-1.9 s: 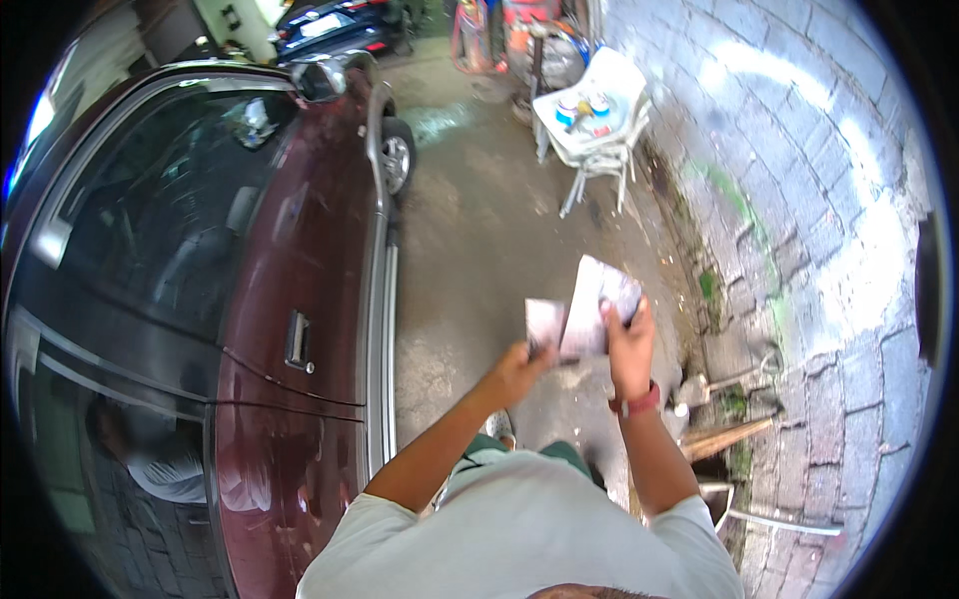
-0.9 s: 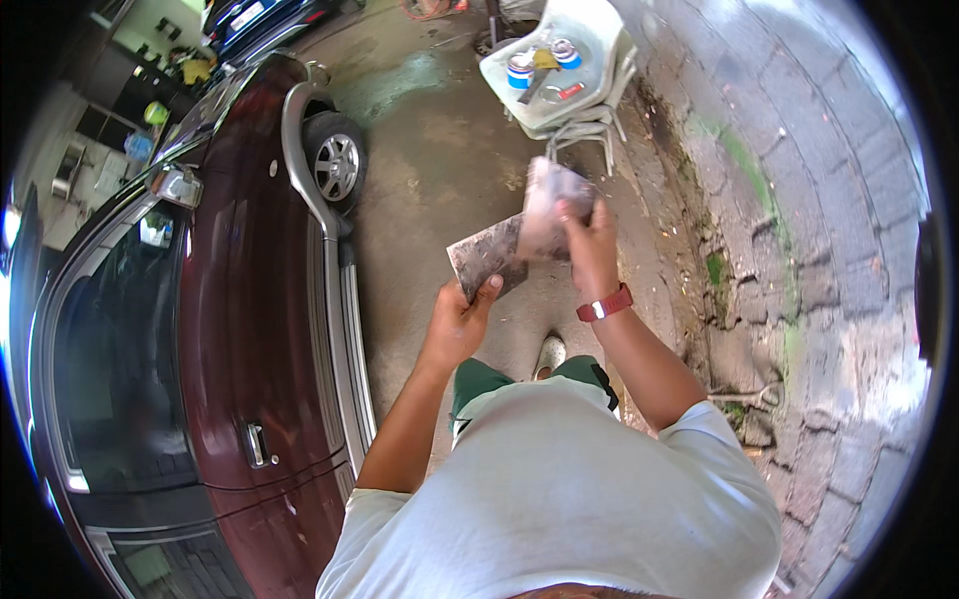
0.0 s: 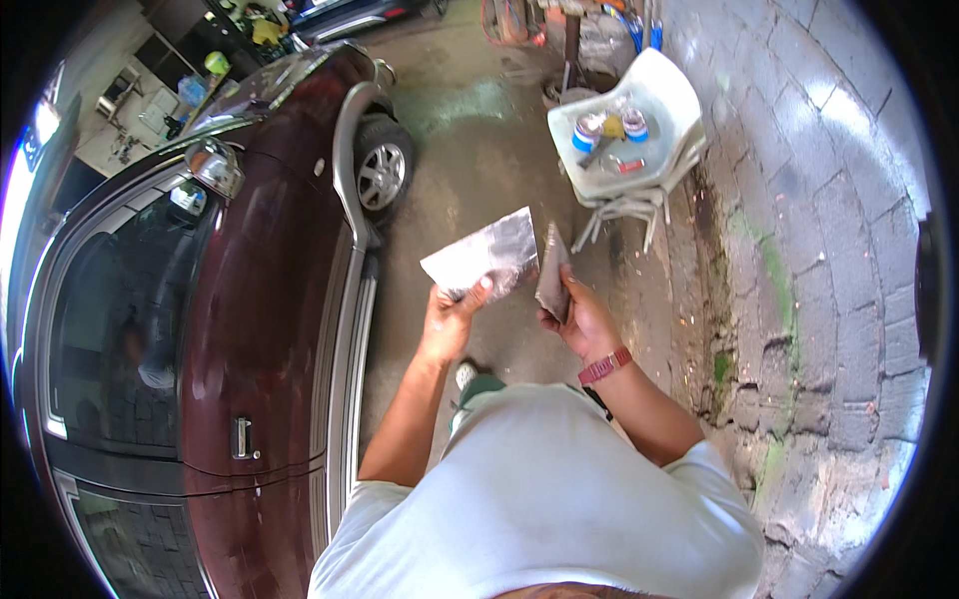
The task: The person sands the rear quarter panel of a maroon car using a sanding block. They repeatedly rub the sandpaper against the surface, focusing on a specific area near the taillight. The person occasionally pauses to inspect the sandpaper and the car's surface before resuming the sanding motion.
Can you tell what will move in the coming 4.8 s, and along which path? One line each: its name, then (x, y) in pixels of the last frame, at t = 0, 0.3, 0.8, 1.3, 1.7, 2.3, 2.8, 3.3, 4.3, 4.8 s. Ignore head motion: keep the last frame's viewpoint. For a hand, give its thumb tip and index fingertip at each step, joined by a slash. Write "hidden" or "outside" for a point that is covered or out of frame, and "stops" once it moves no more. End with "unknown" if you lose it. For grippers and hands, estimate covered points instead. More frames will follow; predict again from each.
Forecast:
thin metal putty spreader plate: (484, 256) (500, 268) (504, 293) (541, 258) (535, 321) (516, 330) (502, 322) (493, 332) (505, 309) (491, 323)
thin metal putty spreader plate: (553, 273) (579, 231) (555, 263) (545, 312) (607, 301) (577, 305) (568, 299) (546, 315) (585, 293) (542, 312)
left hand: (488, 286)/(490, 266) (505, 291)/(505, 276) (520, 306)/(524, 303) (524, 313)/(532, 297) (538, 344)/(517, 288) (546, 351)/(547, 330) (537, 347)/(528, 314) (542, 350)/(538, 321) (510, 335)/(510, 313) (529, 343)/(523, 333)
right hand: (566, 270)/(544, 279) (578, 224)/(585, 210) (567, 258)/(576, 236) (587, 305)/(576, 295) (617, 290)/(628, 280) (581, 290)/(594, 275) (576, 286)/(590, 263) (548, 307)/(568, 272) (598, 281)/(590, 269) (551, 297)/(564, 273)

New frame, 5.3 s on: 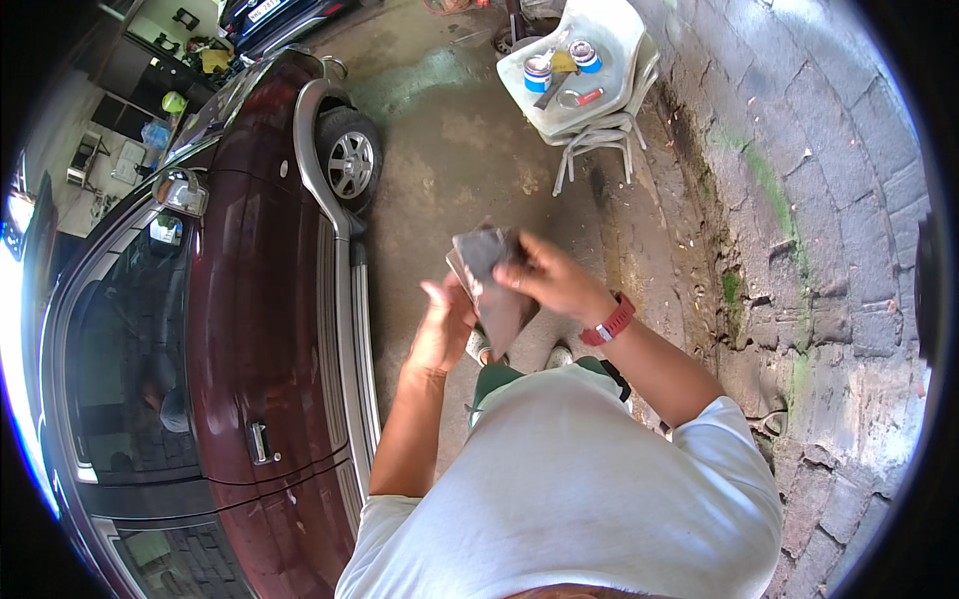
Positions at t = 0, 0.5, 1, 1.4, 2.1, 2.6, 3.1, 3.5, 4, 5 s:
thin metal putty spreader plate: (458, 271) (470, 259) (467, 270) (494, 293) (564, 258) (549, 310) (468, 285) (401, 391) (383, 547) outside
thin metal putty spreader plate: (496, 285) (548, 223) (512, 251) (578, 210) (585, 285) (591, 248) (546, 280) (454, 338) (378, 522) outside
left hand: (441, 281)/(474, 257) (472, 284)/(478, 277) (507, 287)/(505, 273) (491, 297)/(492, 285) (566, 296)/(569, 276) (517, 292)/(541, 289) (472, 306)/(440, 281) (426, 406)/(398, 383) (416, 550)/(395, 540) outside
right hand: (498, 275)/(491, 246) (555, 201)/(545, 200) (508, 240)/(522, 208) (569, 205)/(575, 189) (602, 289)/(576, 264) (629, 261)/(619, 254) (569, 260)/(570, 253) (454, 328)/(460, 306) (370, 523)/(357, 503) outside/(364, 593)

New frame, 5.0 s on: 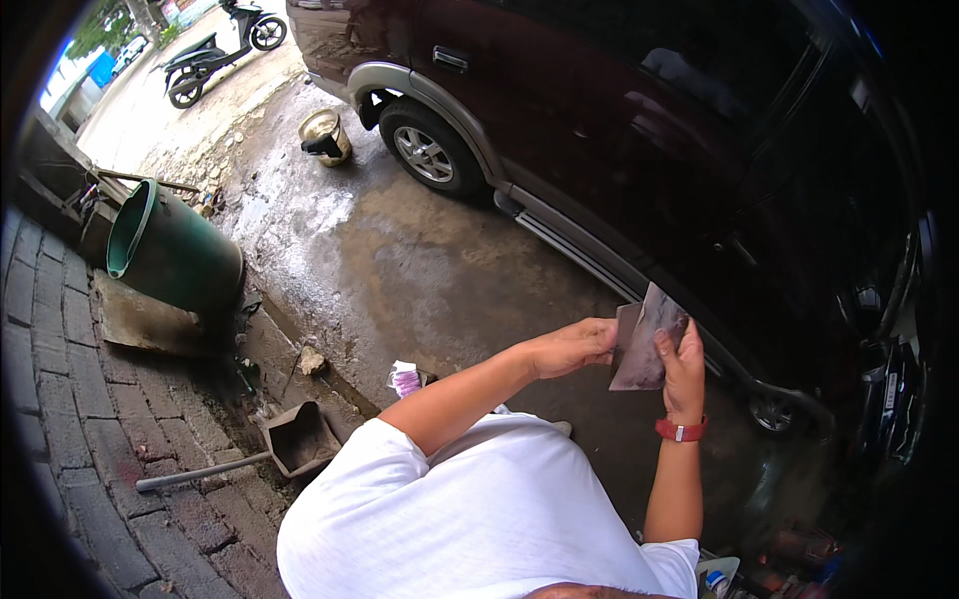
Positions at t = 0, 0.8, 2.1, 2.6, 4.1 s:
thin metal putty spreader plate: (625, 332) (611, 308) (639, 304) (641, 318) (718, 546)
thin metal putty spreader plate: (652, 340) (641, 343) (686, 340) (668, 345) (708, 586)
left hand: (626, 335)/(647, 328) (626, 337)/(623, 334) (628, 316)/(636, 308) (648, 346)/(643, 340) (725, 543)/(723, 542)
right hand: (659, 330)/(665, 305) (651, 331)/(671, 314) (698, 342)/(680, 336) (676, 338)/(688, 336) (709, 591)/(709, 589)

